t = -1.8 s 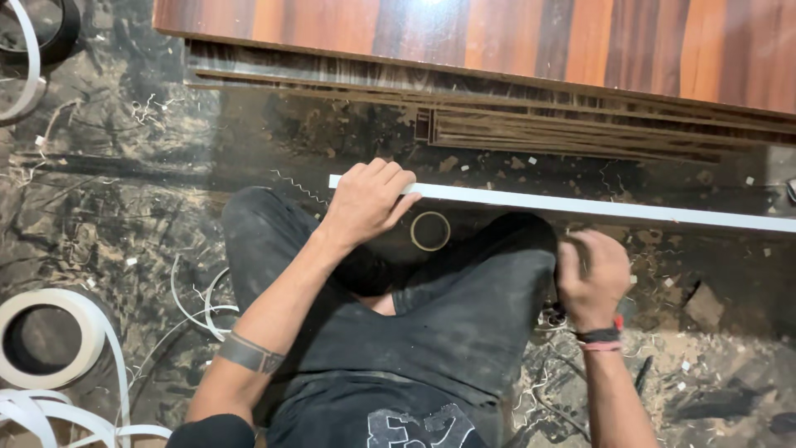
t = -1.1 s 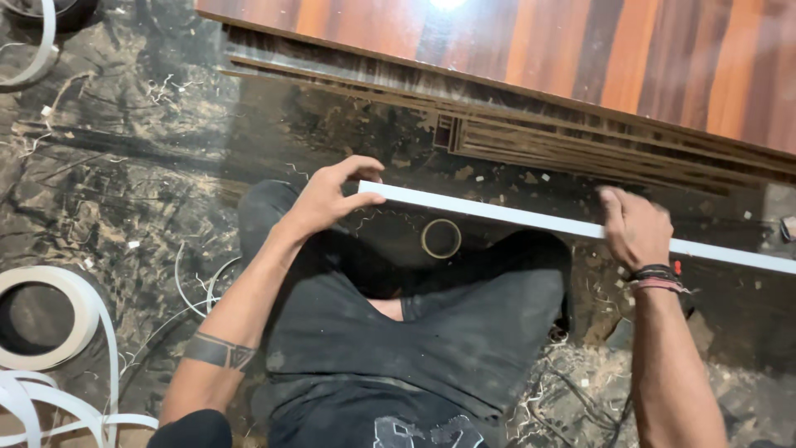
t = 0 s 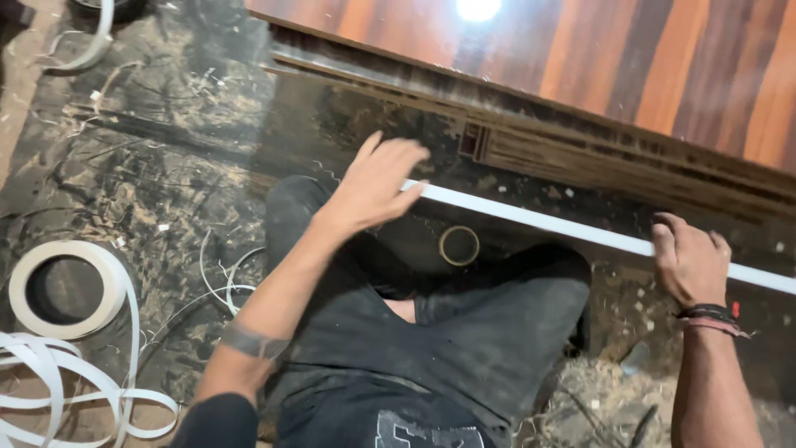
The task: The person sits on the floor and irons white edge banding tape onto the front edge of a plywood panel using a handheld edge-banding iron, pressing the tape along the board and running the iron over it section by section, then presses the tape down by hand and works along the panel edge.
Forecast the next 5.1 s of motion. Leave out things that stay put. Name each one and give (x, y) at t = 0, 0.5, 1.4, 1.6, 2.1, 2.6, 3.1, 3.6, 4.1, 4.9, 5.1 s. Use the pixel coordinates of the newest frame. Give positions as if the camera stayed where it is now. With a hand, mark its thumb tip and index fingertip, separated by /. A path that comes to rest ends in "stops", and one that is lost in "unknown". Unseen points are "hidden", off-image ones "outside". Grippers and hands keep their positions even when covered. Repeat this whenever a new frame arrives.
dark wood-grain panel with white banded edge: (609, 240) (616, 238) (540, 209) (505, 202) (533, 207) (533, 208) (494, 203) (456, 190) (408, 175) (407, 184) (409, 184)
flat slotted metal scraper blade: hidden hidden hidden hidden hidden hidden hidden (566, 379) (519, 245) (418, 130) (446, 130)
left hand: (431, 187)/(428, 159) (553, 200)/(539, 170) (419, 136)/(403, 126) (461, 155)/(457, 139) (479, 200)/(495, 154) (397, 185)/(398, 143) (523, 226)/(542, 197) (402, 186)/(417, 149) (522, 258)/(554, 233) (465, 188)/(467, 187) (483, 192)/(484, 190)
right hand: (648, 221)/(645, 210) (659, 225)/(652, 213) (502, 214)/(525, 201) (424, 201)/(453, 173) (551, 200)/(567, 173) (711, 244)/(723, 218) (500, 358)/(524, 350) (569, 376)/(572, 374) (510, 248)/(507, 236) (747, 254)/(725, 241) (745, 256)/(727, 243)

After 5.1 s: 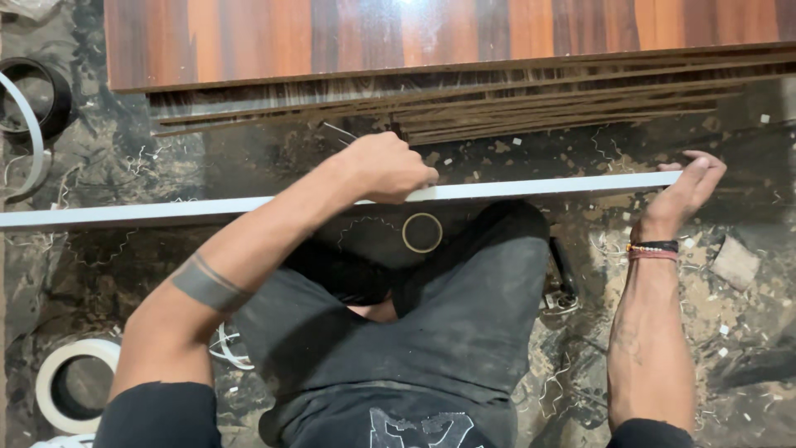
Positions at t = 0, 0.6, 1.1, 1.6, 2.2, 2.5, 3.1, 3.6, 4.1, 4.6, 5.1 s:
dark wood-grain panel with white banded edge: (336, 203) (383, 201) (437, 194) (373, 196) (286, 206) (351, 206) (364, 200) (314, 208) (395, 199) (433, 195) (400, 201)
flat slotted metal scraper blade: (351, 139) (446, 140) (626, 135) (432, 136) (500, 165) (549, 175) (557, 168) (453, 137) (552, 160) (570, 139) (461, 146)
left hand: (409, 185)/(414, 183) (513, 181)/(512, 173) (715, 172)/(710, 164) (427, 141)/(437, 129) (302, 214)/(279, 200) (381, 217)/(360, 206) (382, 212)/(359, 198) (344, 216)/(319, 196) (387, 212)/(356, 197) (389, 209)/(365, 196) (239, 218)/(192, 191)
right hand: (716, 154)/(695, 147) (719, 171)/(681, 154) (733, 181)/(713, 151) (664, 161)/(687, 150) (521, 173)/(495, 161) (567, 189)/(537, 179) (568, 179)/(537, 175) (415, 184)/(395, 186) (559, 176)/(528, 172) (529, 181)/(495, 176) (431, 187)/(405, 182)

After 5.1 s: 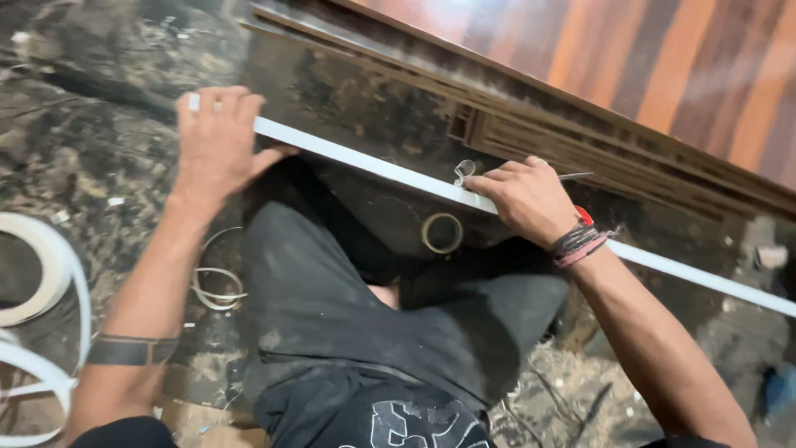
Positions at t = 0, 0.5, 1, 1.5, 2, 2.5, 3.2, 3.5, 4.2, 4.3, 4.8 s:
dark wood-grain panel with white banded edge: (510, 214) (454, 196) (390, 186) (556, 226) (662, 232) (613, 261) (660, 212) stops
flat slotted metal scraper blade: (557, 178) (480, 144) (251, 68) (448, 149) (517, 237) (451, 243) (418, 233) (428, 231) hidden hidden hidden
loose strip of white edge banding: (218, 286) (218, 286) (218, 286) (218, 286) (218, 286) (218, 286) (191, 248) (216, 134) (359, 255) (370, 259) (376, 269)
glossy red-brown striped panel: (622, 68) (622, 68) (622, 68) (622, 68) (622, 68) (622, 68) (622, 68) (622, 68) (627, 17) (620, 15) (603, 26)
left hand: (290, 152)/(255, 102) (271, 137)/(205, 84) (252, 126)/(163, 68) (367, 158)/(348, 131) (485, 158)/(486, 107) (217, 195)/(223, 168) (198, 194)/(192, 189) (204, 154)/(189, 133) (364, 258)/(368, 234) (365, 265)/(370, 239) (360, 272)/(363, 250)
right hand: (504, 201)/(478, 185) (417, 163)/(398, 156) (268, 69)/(264, 55) (456, 162)/(455, 141) (521, 239)/(526, 226) (448, 205)/(451, 200) (436, 212)/(441, 196) (517, 114)/(566, 56) (565, 91)/(586, 47) (566, 86)/(578, 52) (616, 104)/(602, 41)

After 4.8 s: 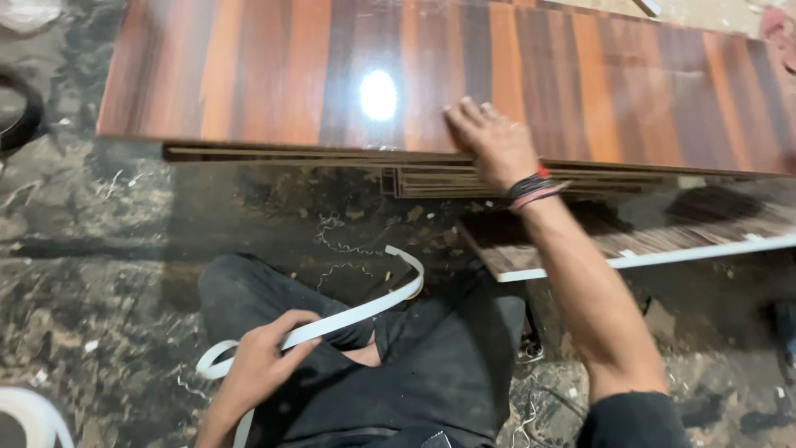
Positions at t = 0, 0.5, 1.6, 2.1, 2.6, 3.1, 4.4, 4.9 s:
loose strip of white edge banding: (317, 330) (337, 331) (366, 223) (359, 205) (372, 248) (365, 249) (348, 272) (348, 322)
glossy red-brown striped panel: (454, 85) (446, 95) (446, 99) (433, 82) (451, 126) (434, 137) (412, 233) (415, 216)
left hand: (315, 339)/(315, 318) (342, 345)/(342, 319) (362, 150)/(364, 186) (378, 147)/(371, 165) (365, 195)/(366, 234) (363, 198)/(370, 221) (356, 231)/(359, 232) (387, 288)/(385, 295)
right hand: (484, 137)/(450, 97) (473, 146)/(445, 113) (503, 152)/(479, 113) (524, 128)/(492, 88) (467, 193)/(469, 124) (457, 91)/(469, 26) (464, 231)/(473, 212) (443, 218)/(451, 199)

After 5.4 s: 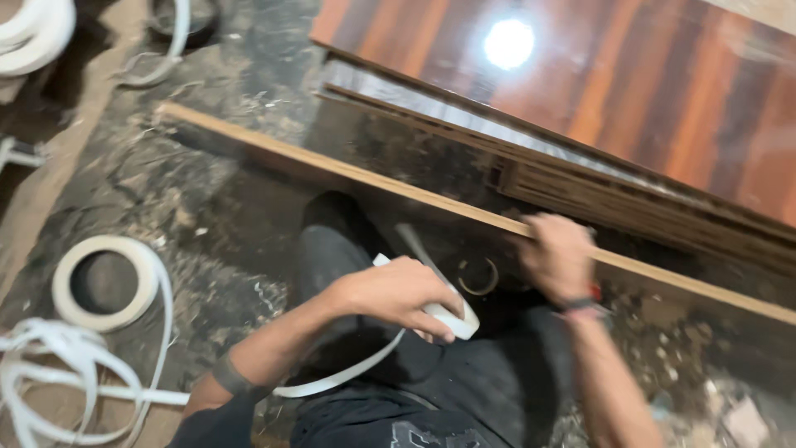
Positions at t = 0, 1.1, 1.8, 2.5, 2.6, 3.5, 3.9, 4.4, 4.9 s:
loose strip of white edge banding: (442, 317) (528, 269) (542, 252) (544, 248) (552, 251) (569, 255) (556, 252) (551, 246) (532, 242)
glossy red-brown striped panel: (485, 230) (460, 228) (449, 226) (503, 240) (511, 243) (541, 256) (529, 253) (525, 247) (509, 242)
metal iron with black handle: (593, 376) (593, 376) (593, 376) (593, 376) (593, 376) (604, 358) (593, 354) outside outside
left hand: (446, 344)/(454, 325) (449, 242)/(454, 224) (437, 223)/(442, 205) (684, 299)/(701, 301) (666, 295)/(688, 295) (708, 309)/(728, 309) (705, 317)/(722, 307) (716, 307)/(720, 304) (712, 305)/(712, 302)
right hand: (515, 241)/(525, 223) (644, 331)/(647, 311) (714, 319)/(714, 298) (737, 317)/(745, 300) (749, 321)/(759, 306) (605, 350)/(607, 346) (609, 349)/(608, 361) outside outside

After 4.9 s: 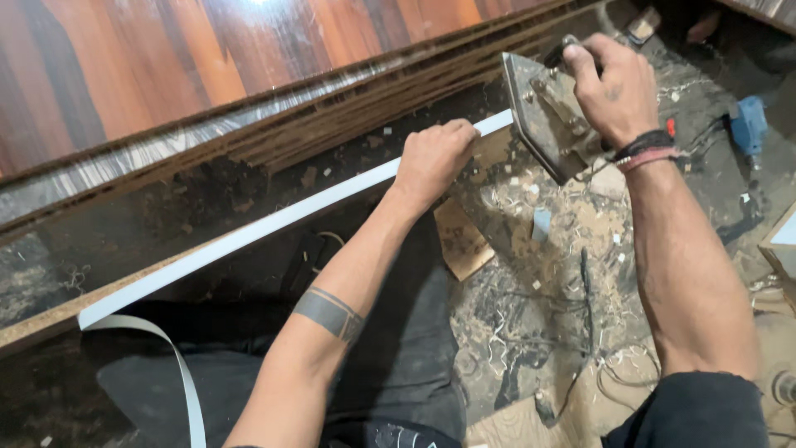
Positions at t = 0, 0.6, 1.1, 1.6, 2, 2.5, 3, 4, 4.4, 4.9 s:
loose strip of white edge banding: (292, 214) (258, 230) (276, 215) (234, 238) (216, 241) (259, 223) (208, 249) (188, 252) (180, 261) (196, 248)
glossy red-brown striped panel: (249, 246) (219, 264) (224, 256) (201, 272) (183, 275) (223, 256) (177, 276) (168, 274) (161, 282) (181, 267)
metal iron with black handle: (553, 115) (460, 142) (542, 95) (393, 162) (395, 156) (547, 93) (320, 189) (446, 124) (239, 228) (363, 167)
left hand: (468, 144)/(467, 141) (403, 176)/(401, 170) (402, 168)/(396, 164) (337, 199)/(330, 200) (305, 213)/(300, 210) (309, 211)/(304, 203) (265, 230)/(261, 229) (221, 248)/(211, 244) (200, 260)/(191, 259) (193, 264)/(186, 259)
right hand: (574, 49)/(580, 65) (455, 87)/(475, 89) (549, 29)/(568, 44) (377, 108)/(402, 109) (384, 106)/(400, 100) (566, 26)/(573, 38) (305, 141)/(326, 138) (454, 63)/(460, 75) (221, 188)/(239, 170) (358, 122)/(368, 110)

